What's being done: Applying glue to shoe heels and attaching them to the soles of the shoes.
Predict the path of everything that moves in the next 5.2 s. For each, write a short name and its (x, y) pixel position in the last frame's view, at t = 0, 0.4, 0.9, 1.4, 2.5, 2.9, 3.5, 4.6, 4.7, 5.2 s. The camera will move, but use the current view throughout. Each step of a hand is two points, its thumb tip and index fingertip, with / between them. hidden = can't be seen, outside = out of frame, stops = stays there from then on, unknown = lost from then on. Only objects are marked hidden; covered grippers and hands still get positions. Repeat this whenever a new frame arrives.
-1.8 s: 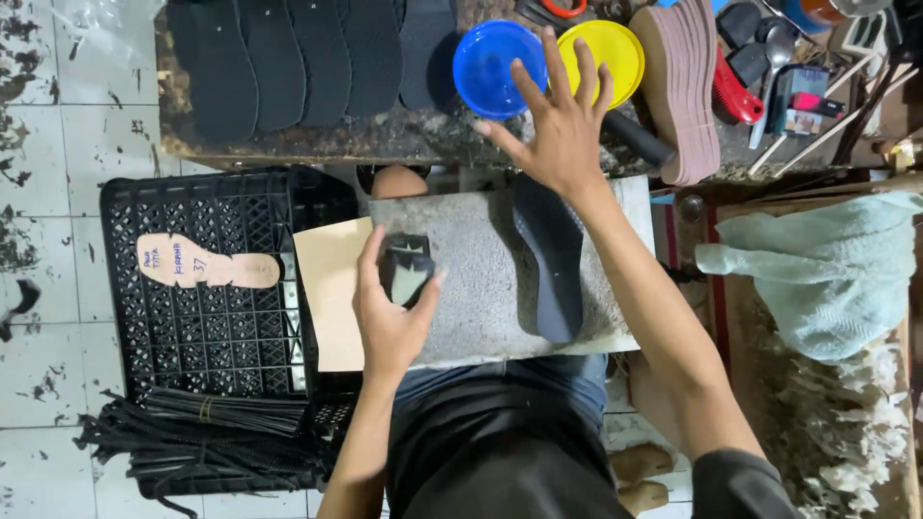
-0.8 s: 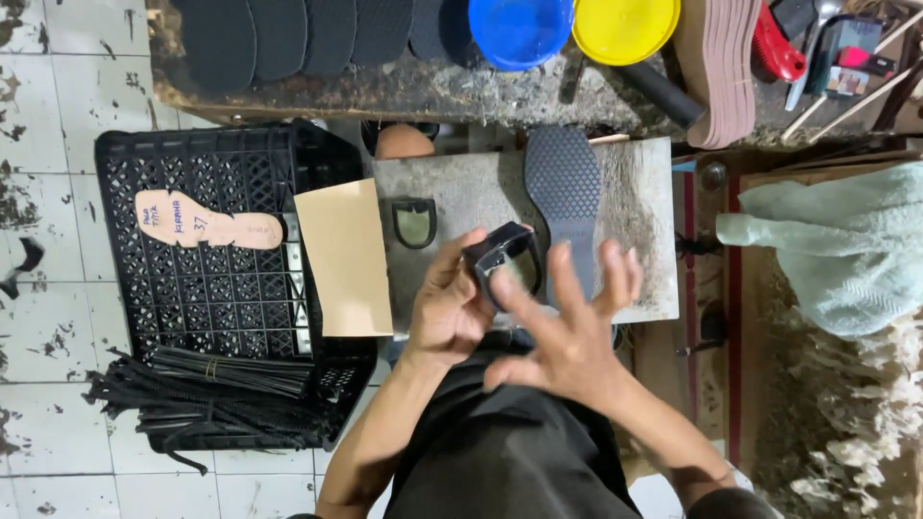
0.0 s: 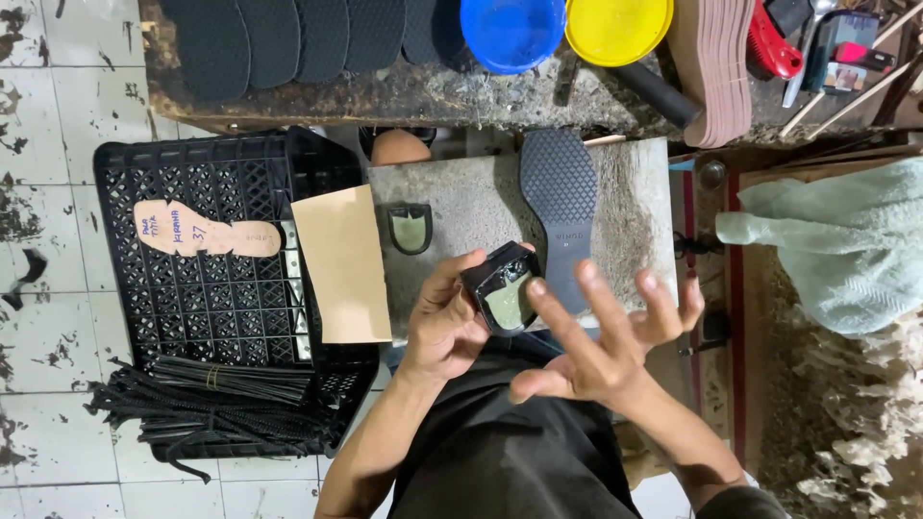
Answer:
black block heel with greenish hollow: (505, 290) (525, 298) (505, 291) (502, 290) (520, 301) (585, 272) (599, 256) (542, 287) stops
black textured rubber sole: (562, 216) (562, 216) (562, 216) (562, 216) (562, 216) (562, 216) (536, 244) (527, 337) stops
left hand: (468, 305)/(478, 257) (485, 292)/(508, 253) (466, 280)/(490, 246) (464, 284)/(485, 247) (502, 284)/(524, 240) (539, 265)/(522, 260) (485, 288)/(476, 283) (500, 278)/(532, 270) stops
right hand: (508, 402)/(529, 287) (513, 396)/(510, 285) (516, 389)/(527, 296) (515, 374)/(529, 268) (580, 311)/(576, 224) (609, 297)/(617, 189) (625, 281)/(643, 181) (533, 317)/(636, 260) (534, 317)/(633, 257) (527, 315)/(626, 255)

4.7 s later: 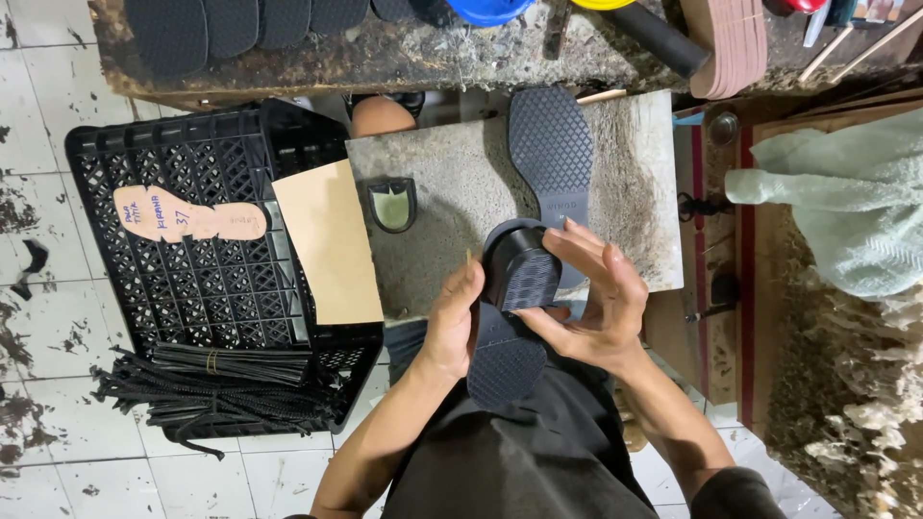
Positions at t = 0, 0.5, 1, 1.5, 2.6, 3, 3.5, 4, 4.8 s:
black block heel with greenish hollow: (522, 271) (519, 268) (519, 273) (519, 269) (523, 237) (522, 216) (522, 215) (526, 226) (534, 182)
black textured rubber sole: (509, 324) (508, 323) (510, 323) (510, 323) (520, 302) (525, 296) (524, 291) (519, 292) (526, 269)
left hand: (479, 263)/(514, 253) (479, 265)/(512, 250) (478, 272)/(512, 265) (481, 267)/(513, 260) (521, 270)/(506, 238) (522, 239)/(511, 221) (519, 241)/(509, 221) (526, 258)/(514, 221) (532, 203)/(519, 187)
right hand: (516, 303)/(620, 237) (510, 300)/(612, 234) (517, 297)/(606, 252) (513, 294)/(599, 243) (547, 261)/(581, 174) (547, 232)/(576, 162) (545, 239)/(583, 161) (546, 256)/(589, 152) (557, 210)/(594, 131)

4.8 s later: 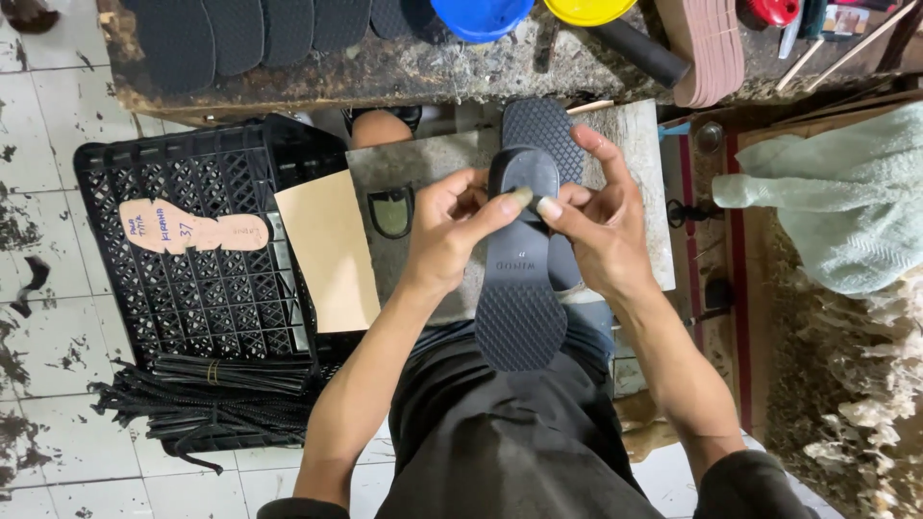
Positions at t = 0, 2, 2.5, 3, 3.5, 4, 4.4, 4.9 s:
black block heel with greenish hollow: (391, 212) (391, 212) (391, 212) (391, 212) (399, 200) (439, 231) (460, 231) (488, 250)
black textured rubber sole: (519, 264) outside outside outside hidden hidden hidden hidden
left hand: (523, 199)/(511, 186) outside outside outside (442, 185)/(393, 145) (464, 238)/(427, 193) (412, 213)/(433, 182) (445, 263)/(447, 215)

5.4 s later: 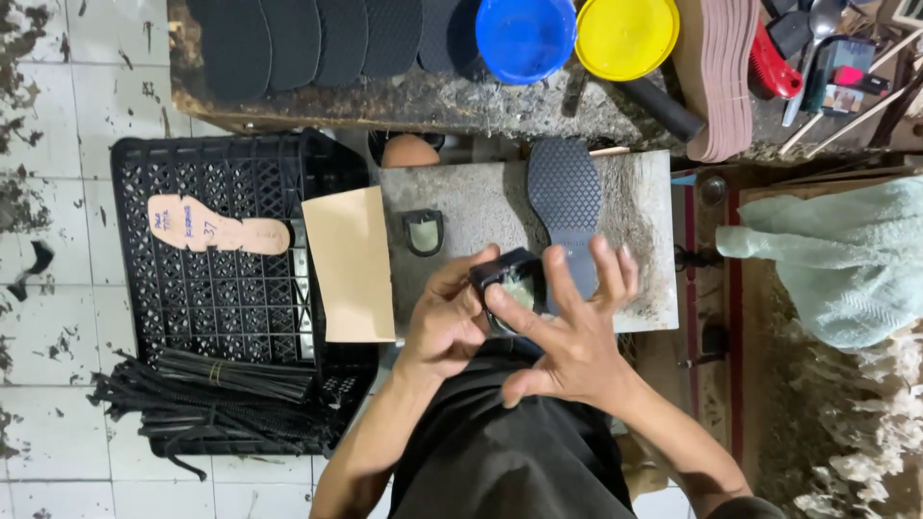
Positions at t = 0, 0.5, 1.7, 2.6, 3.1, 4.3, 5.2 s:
black block heel with greenish hollow: (511, 288) (507, 293) (509, 293) (507, 289) (523, 304) (529, 321) (594, 256)
black textured rubber sole: (568, 223) (568, 223) (568, 223) (568, 223) (568, 223) (568, 223) (489, 259)
left hand: (475, 296)/(483, 258) (475, 299)/(484, 253) (472, 287)/(487, 249) (467, 268)/(499, 241) (488, 280)/(518, 256) (531, 297)/(555, 239) (478, 267)/(465, 260)
right hand: (503, 397)/(489, 287) (500, 389)/(504, 282) (502, 386)/(513, 277) (515, 382)/(526, 292) (523, 377)/(519, 270) (570, 316)/(543, 228) (646, 271)/(649, 178)

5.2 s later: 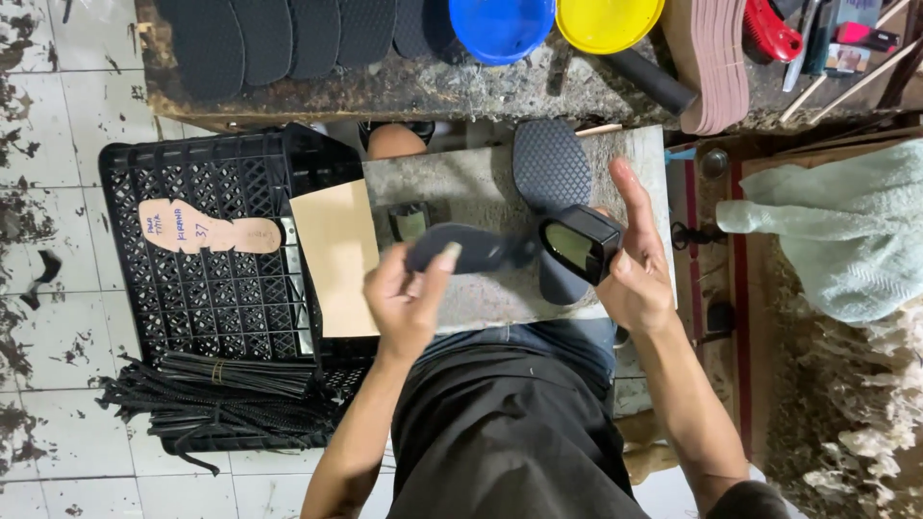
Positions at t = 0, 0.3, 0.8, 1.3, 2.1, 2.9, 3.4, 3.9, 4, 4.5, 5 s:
black block heel with greenish hollow: (580, 242) (557, 251) (513, 280) (514, 280) (510, 283) (517, 290) (508, 253) (509, 236) (508, 236) (497, 230) (508, 235)
black textured rubber sole: (473, 249) (484, 339) (491, 329) (495, 334) (501, 336) (508, 343) (509, 316) (514, 300) (512, 299) (507, 296) (516, 306)
left hand: (456, 261)/(442, 253) (481, 265)/(504, 274) (472, 273)/(503, 261) (475, 285)/(506, 274) (474, 292)/(509, 279) (480, 297)/(514, 288) (477, 265)/(505, 252) (503, 252)/(497, 242) (502, 251)/(496, 241) (489, 246)/(482, 231) (504, 262)/(493, 244)
right hand: (624, 258)/(627, 160) (589, 274)/(604, 176) (513, 322)/(605, 244) (513, 316)/(598, 253) (516, 322)/(585, 267) (517, 326)/(586, 284) (543, 274)/(575, 190) (535, 258)/(557, 184) (536, 256)/(555, 184) (543, 259)/(549, 186) (530, 263)/(555, 184)

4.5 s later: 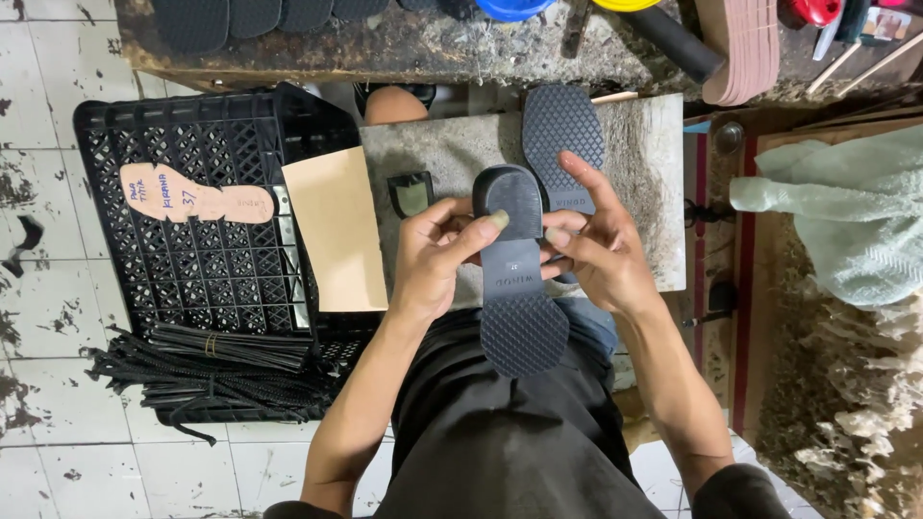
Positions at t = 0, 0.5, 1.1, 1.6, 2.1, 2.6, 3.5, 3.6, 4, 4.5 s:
black block heel with greenish hollow: (508, 203) (519, 210) (538, 260) (530, 211) (528, 186) (538, 155) hidden hidden hidden hidden
black textured rubber sole: (516, 275) (526, 286) (529, 316) (528, 286) (525, 265) (534, 236) outside outside outside outside
left hand: (499, 221)/(491, 204) (515, 239)/(502, 218) (527, 305)/(513, 266) (523, 241)/(514, 222) (529, 215)/(514, 202) (532, 175)/(519, 166) outside outside unknown
right hand: (557, 237)/(565, 157) (543, 240)/(573, 154) (551, 291)/(604, 172) (561, 236)/(587, 138) (550, 218)/(578, 131) (559, 183)/(598, 90) unknown

